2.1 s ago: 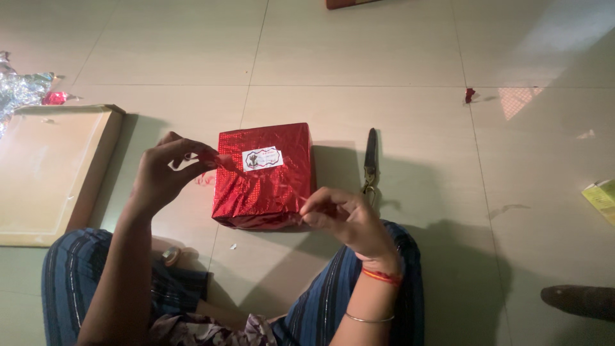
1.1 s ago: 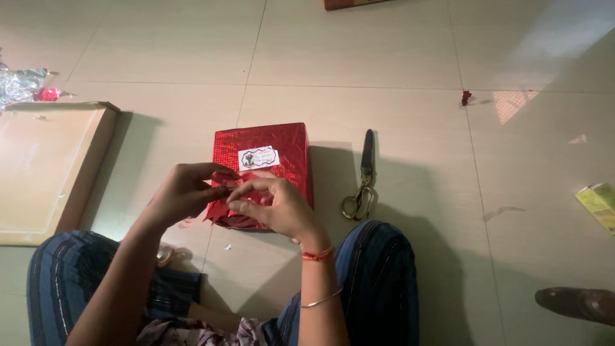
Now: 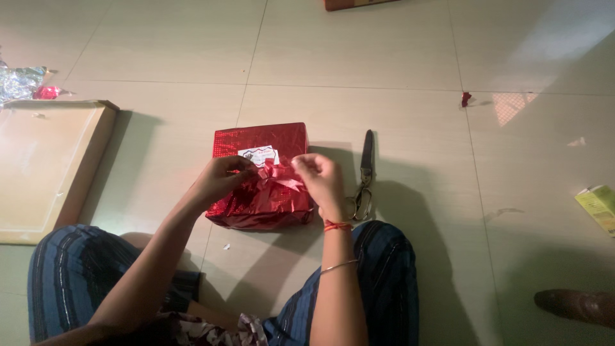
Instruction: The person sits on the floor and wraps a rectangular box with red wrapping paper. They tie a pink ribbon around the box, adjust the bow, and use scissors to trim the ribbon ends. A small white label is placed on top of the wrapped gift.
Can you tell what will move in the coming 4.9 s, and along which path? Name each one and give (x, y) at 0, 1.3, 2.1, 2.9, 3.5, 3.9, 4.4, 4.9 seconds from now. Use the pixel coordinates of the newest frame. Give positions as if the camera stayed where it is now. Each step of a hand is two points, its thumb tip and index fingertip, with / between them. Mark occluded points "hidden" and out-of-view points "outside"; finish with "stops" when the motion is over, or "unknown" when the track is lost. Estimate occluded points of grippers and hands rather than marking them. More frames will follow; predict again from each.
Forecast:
pink ribbon bow: (276, 174) (172, 217) (162, 222) (164, 229) (176, 215) (220, 192) (268, 169) (223, 172)
left hand: (253, 171)/(254, 171) (149, 225)/(154, 213) (143, 220)/(148, 212) (168, 220)/(152, 199) (187, 204)/(174, 199) (216, 192)/(218, 178) (257, 168)/(262, 168) (221, 169)/(220, 160)
right hand: (294, 162)/(295, 163) (181, 225)/(182, 185) (150, 286)/(168, 201) (172, 227)/(178, 210) (199, 226)/(194, 204) (235, 196)/(236, 181) (275, 164)/(280, 161) (236, 174)/(239, 165)

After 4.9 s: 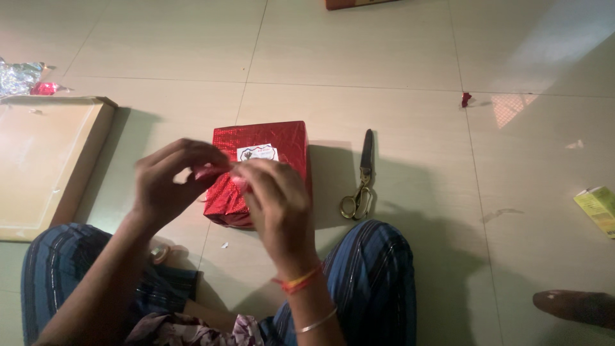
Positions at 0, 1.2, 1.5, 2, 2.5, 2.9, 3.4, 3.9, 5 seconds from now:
pink ribbon bow: (223, 174) (189, 182) (208, 183) (264, 186) (259, 174) (259, 184) stops
roll of clear tape: (159, 253) (159, 253) (159, 253) (159, 253) (159, 253) (159, 253) (159, 253) (158, 253) (160, 173)
left hand: (220, 171)/(219, 163) (186, 186)/(176, 182) (206, 182)/(187, 158) (248, 180)/(247, 165) (244, 153)/(240, 138) (170, 160)/(176, 149) (111, 177)/(113, 172) (115, 178)/(117, 167) (135, 178)/(145, 173)
right hand: (236, 177)/(238, 167) (192, 195)/(208, 182) (227, 170)/(230, 168) (282, 169)/(282, 165) (226, 187)/(222, 165) (268, 173)/(262, 162) (163, 240)/(164, 239) (158, 254)/(157, 249) (164, 180)/(171, 167)

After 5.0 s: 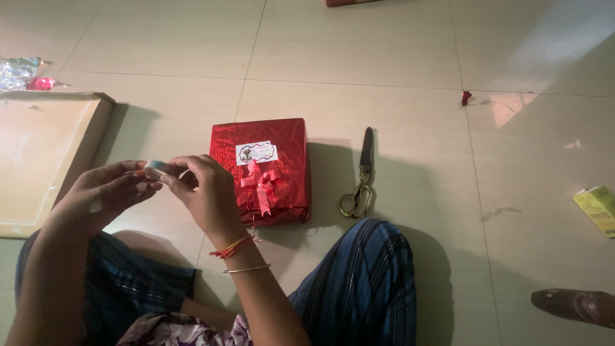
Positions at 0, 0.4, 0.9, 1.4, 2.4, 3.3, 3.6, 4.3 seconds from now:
roll of clear tape: (158, 170) (182, 175) (222, 176) (220, 188) (188, 184) (194, 203) (192, 204) (172, 202)
brass-handled scissors: (365, 174) (365, 174) (365, 174) (365, 174) (357, 169) (260, 218) (252, 217) (235, 208)
left hand: (132, 175)/(143, 170) (159, 165)/(160, 155) (184, 149)/(169, 134) (191, 142)/(162, 131) (152, 123)/(116, 116) (171, 143)/(142, 125) (166, 150)/(141, 133) (146, 149)/(122, 132)
right hand: (162, 176)/(169, 164) (186, 187)/(186, 163) (217, 180)/(220, 156) (198, 196)/(226, 174) (349, 174)/(345, 184) (286, 252)/(300, 251) (274, 246)/(288, 245) (259, 234)/(277, 236)

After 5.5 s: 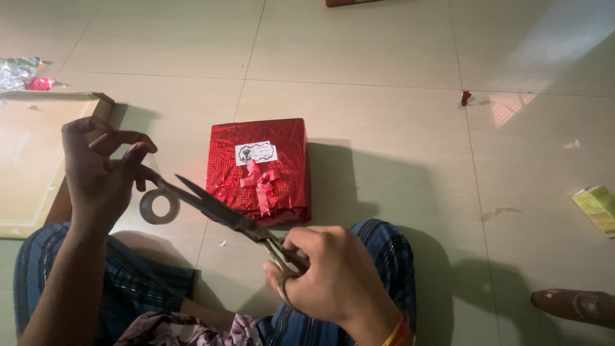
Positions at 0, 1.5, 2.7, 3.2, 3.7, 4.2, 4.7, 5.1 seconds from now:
roll of clear tape: (160, 206) (199, 187) (220, 174) (209, 179) (213, 177) (214, 177) (212, 174) (201, 176)
brass-handled scissors: (248, 228) (351, 171) (353, 168) (332, 172) (290, 201) (276, 197) (278, 194) (268, 192)
left hand: (139, 144)/(106, 126) (171, 130)/(142, 114) (174, 110)/(146, 100) (174, 115)/(150, 98) (176, 121)/(146, 101) (180, 125)/(153, 99) (180, 125)/(155, 99) (172, 128)/(147, 104)
right hand: (269, 265)/(296, 261) (176, 199)/(213, 159) (355, 186)/(357, 186) (333, 194)/(334, 203) (318, 231)/(331, 227) (308, 226)/(319, 222) (309, 221)/(319, 218) (294, 213)/(306, 216)

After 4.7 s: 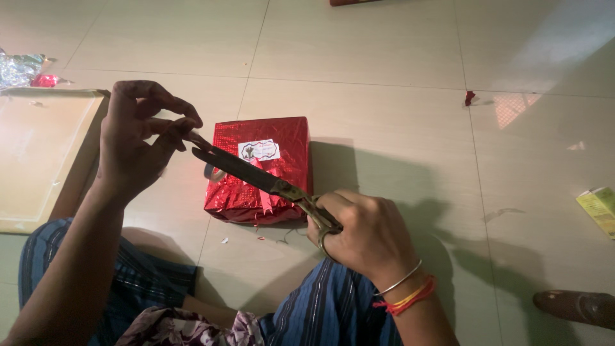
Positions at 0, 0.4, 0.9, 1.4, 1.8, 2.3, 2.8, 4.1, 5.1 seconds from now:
roll of clear tape: (215, 170) (204, 173) (187, 180) (177, 194) (183, 189) (177, 181) (173, 185) (196, 167) hidden
brass-handled scissors: (283, 189) (272, 188) (236, 194) (186, 213) (191, 207) (187, 201) (215, 163) (366, 161) (366, 161)
left hand: (184, 121)/(160, 94) (175, 123)/(151, 99) (126, 115)/(103, 97) (97, 147)/(90, 138) (160, 205)/(174, 187) (167, 186)/(182, 177) (161, 190)/(172, 185) (160, 153)/(148, 136) (160, 154)/(154, 147)
right hand: (312, 218)/(323, 215) (297, 210)/(309, 213) (263, 213)/(272, 211) (178, 232)/(197, 235) (177, 225)/(197, 247) (173, 224)/(202, 236) (204, 185)/(230, 192) (171, 156)/(185, 150) (189, 168)/(191, 164)

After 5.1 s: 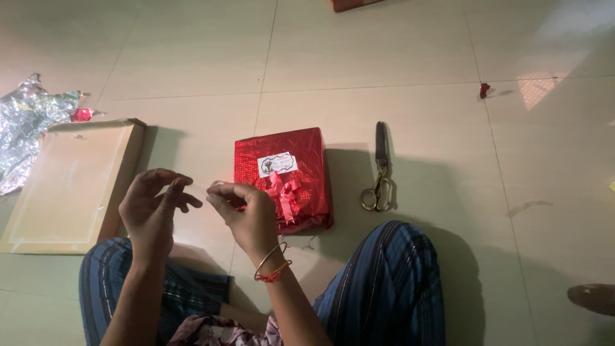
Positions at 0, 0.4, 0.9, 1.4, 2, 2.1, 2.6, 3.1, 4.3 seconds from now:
pink ribbon bow: (283, 190) (283, 190) (283, 190) (274, 191) (270, 202) (267, 203) (251, 204) (241, 200) (248, 208)
left hand: (180, 183)/(175, 177) (212, 182)/(219, 178) (266, 193)/(259, 177) (276, 198)/(267, 163) (266, 208)/(269, 193) (261, 209)/(265, 193) (242, 210)/(237, 175) (237, 212)/(231, 179) (243, 212)/(237, 201)
right hand: (208, 194)/(210, 190) (244, 186)/(244, 185) (288, 177)/(296, 180) (301, 170)/(309, 177) (284, 171)/(297, 175) (279, 172)/(292, 176) (252, 188)/(265, 186) (245, 188)/(255, 188) (250, 207)/(257, 211)

